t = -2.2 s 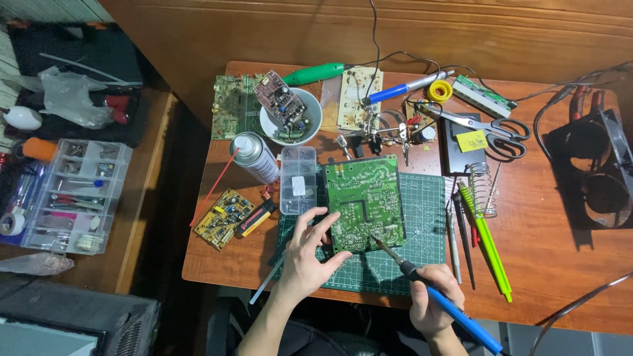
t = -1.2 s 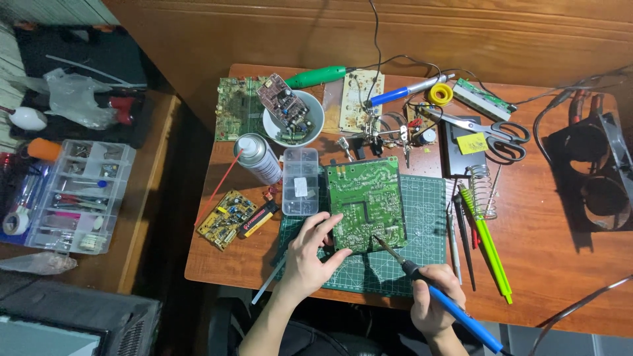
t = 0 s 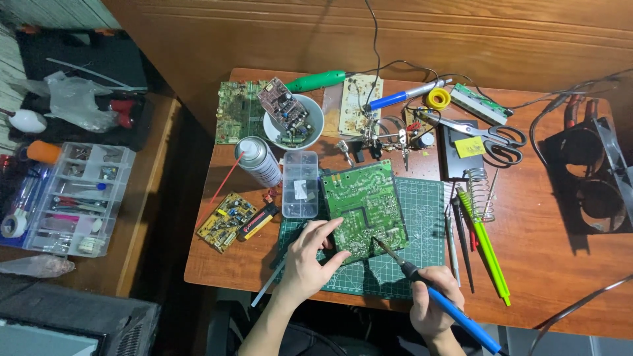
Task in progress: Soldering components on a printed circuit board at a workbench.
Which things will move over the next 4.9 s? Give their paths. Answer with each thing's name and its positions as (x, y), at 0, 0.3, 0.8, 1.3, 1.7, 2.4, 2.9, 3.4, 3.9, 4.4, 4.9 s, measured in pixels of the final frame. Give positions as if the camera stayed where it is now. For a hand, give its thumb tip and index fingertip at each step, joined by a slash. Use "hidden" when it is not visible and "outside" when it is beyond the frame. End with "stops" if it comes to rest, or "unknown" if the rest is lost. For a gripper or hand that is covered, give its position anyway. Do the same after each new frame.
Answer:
large green circuit board: (365, 212) (365, 212) (365, 212) (364, 212) (365, 213) (363, 212) (367, 213) (358, 227) (362, 222) (359, 229) (369, 233)
blue soldering iron with black collar: (435, 295) (435, 294) (444, 297) (449, 296) (447, 296) (446, 297) (448, 293) (448, 294) (445, 285) (434, 282) (443, 283)
left hand: (347, 253)/(339, 220) (347, 253)/(339, 220) (347, 253)/(339, 221) (345, 250)/(340, 221) (346, 250)/(340, 221) (351, 259)/(347, 221) (338, 247)/(333, 216) (312, 238)/(312, 219) (331, 271)/(312, 213) (367, 281)/(340, 231) (353, 273)/(337, 293)
right hand: (420, 282)/(422, 274) (423, 282)/(424, 273) (435, 288)/(435, 276) (440, 288)/(442, 276) (438, 289)/(440, 277) (435, 287)/(435, 275) (447, 296)/(446, 284) (449, 297)/(450, 285) (437, 288)/(450, 273) (402, 283)/(422, 273) (403, 276)/(432, 273)

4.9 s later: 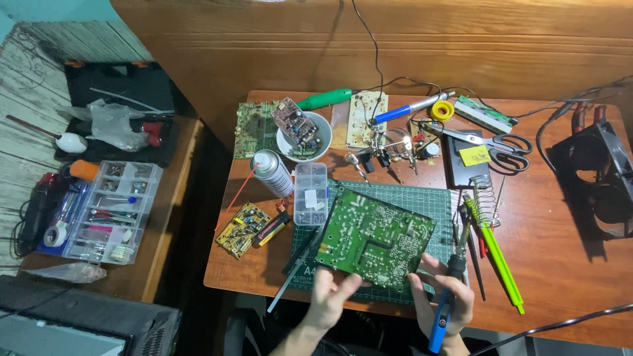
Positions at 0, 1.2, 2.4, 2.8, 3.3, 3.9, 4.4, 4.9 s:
large green circuit board: (376, 238) (370, 227) (372, 212) stops
blue soldering iron with black collar: (450, 287) (460, 286) (447, 294) (442, 291) (434, 293) (434, 294) (435, 295) (423, 296)
left hand: (361, 276)/(346, 297) (340, 255)/(333, 237) (354, 246)/(339, 232) (354, 249)/(337, 232) (353, 248)/(339, 232) (352, 246)/(337, 227) (343, 241)/(334, 225) (337, 236)/(333, 227)
right hand: (410, 281)/(438, 276) (446, 277)/(447, 272) (439, 294)/(449, 277) (436, 290)/(438, 277) (421, 292)/(428, 279) (423, 287)/(430, 278) (423, 285)/(428, 279) (411, 292)/(420, 282)

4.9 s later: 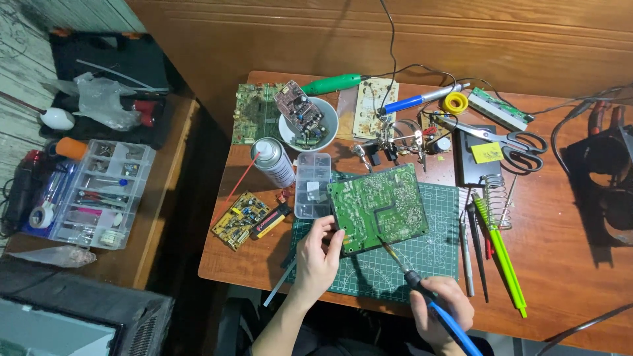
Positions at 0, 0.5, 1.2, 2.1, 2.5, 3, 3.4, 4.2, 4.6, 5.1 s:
blue soldering iron with black collar: (428, 298) (414, 292) (413, 292) (413, 293) (412, 295) (407, 295) stops
right hand: (415, 293)/(425, 283) (396, 288)/(407, 278) (397, 286)/(406, 279) (398, 286)/(405, 281) (398, 288)/(407, 283) (392, 289)/(400, 286) (388, 289)/(398, 285) stops

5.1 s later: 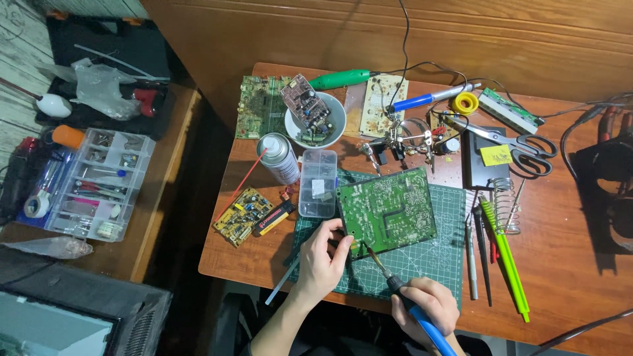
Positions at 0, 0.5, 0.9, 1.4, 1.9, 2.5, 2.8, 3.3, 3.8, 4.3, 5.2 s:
right hand: (393, 295)/(402, 290) (394, 295)/(404, 292) (394, 293)/(404, 289) (391, 293)/(399, 289) (390, 292)/(399, 289) (393, 293)/(401, 289) (396, 292)/(404, 288) (401, 290)/(409, 286) (405, 292)/(414, 285) (395, 292)/(403, 289) (396, 294)/(405, 291)

